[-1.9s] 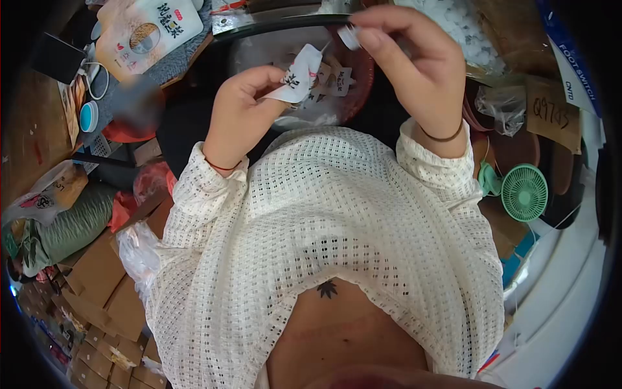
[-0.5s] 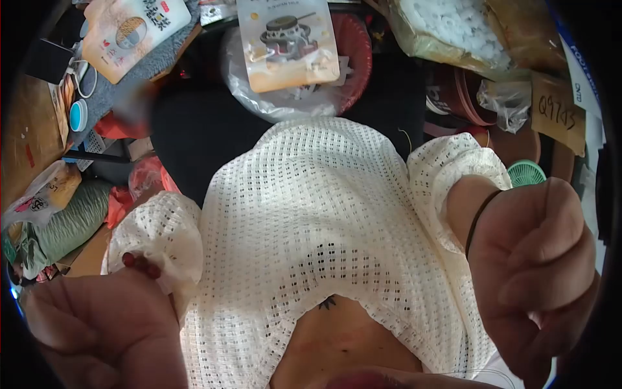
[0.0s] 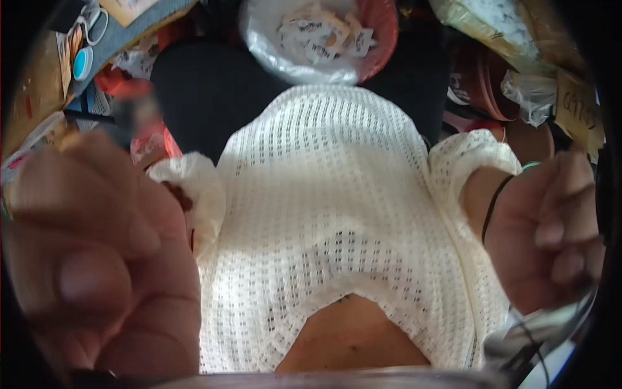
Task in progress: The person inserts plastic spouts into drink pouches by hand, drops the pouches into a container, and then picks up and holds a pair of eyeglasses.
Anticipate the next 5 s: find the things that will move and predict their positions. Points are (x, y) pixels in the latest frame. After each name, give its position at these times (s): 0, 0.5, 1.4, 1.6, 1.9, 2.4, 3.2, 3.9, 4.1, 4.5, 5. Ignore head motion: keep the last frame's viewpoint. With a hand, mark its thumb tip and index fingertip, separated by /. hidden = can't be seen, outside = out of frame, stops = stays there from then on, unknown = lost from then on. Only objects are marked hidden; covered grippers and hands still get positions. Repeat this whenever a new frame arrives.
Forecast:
clear gray-framed eyeglasses: (476, 374) (475, 342) (325, 90) (387, 114) (453, 166) (464, 148) (515, 209) (521, 196) (521, 192) (514, 165) (536, 150)
left hand: (81, 334)/(74, 303) (101, 285)/(124, 272) (231, 75)/(254, 82) (225, 108)/(265, 116) (240, 182)/(293, 186) (220, 116)/(295, 107) (398, 296)/(429, 260) (412, 286)/(437, 247) (410, 287)/(435, 248) (405, 281)/(428, 244) (405, 288)/(425, 254)
right hand: (559, 264)/(552, 227) (554, 306)/(560, 295) (419, 80)/(401, 99) (498, 90)/(450, 94) (520, 149)/(482, 146) (512, 161)/(496, 169) (546, 155)/(537, 176) (539, 143)/(527, 166) (535, 137)/(522, 160) (525, 132)/(499, 151) (555, 239)/(522, 217)

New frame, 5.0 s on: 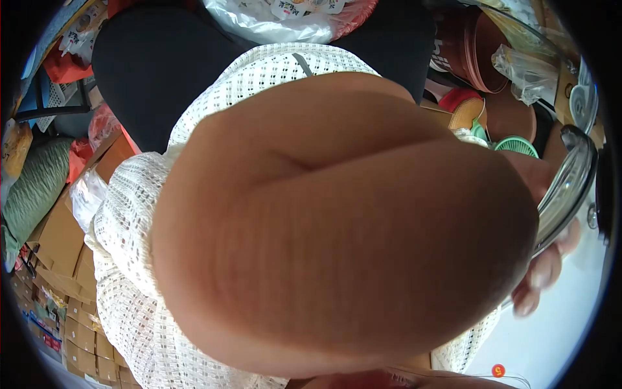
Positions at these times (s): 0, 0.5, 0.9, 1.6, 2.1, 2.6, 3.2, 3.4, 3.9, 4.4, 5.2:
clear gray-framed eyeglasses: (577, 151) (570, 171) (569, 170) (566, 165) (572, 182) (563, 195) (560, 193) (560, 193) (551, 197) (499, 267) (477, 290)
left hand: (417, 301)/(449, 266) (412, 300)/(445, 269) (410, 299)/(439, 270) (395, 292)/(422, 260) (389, 296)/(411, 273) (410, 293)/(430, 274) (394, 290)/(407, 272) (390, 288)/(408, 268) (385, 288)/(413, 267) (328, 279)/(365, 269) (316, 317)/(275, 276)
right hand: (571, 243)/(546, 216) (557, 286)/(547, 251) (548, 293)/(542, 255) (525, 315)/(528, 277) (510, 331)/(523, 294) (484, 344)/(517, 311) (461, 345)/(507, 321) (459, 343)/(511, 318) (452, 341)/(506, 330) (460, 337)/(510, 343) (446, 321)/(499, 329)

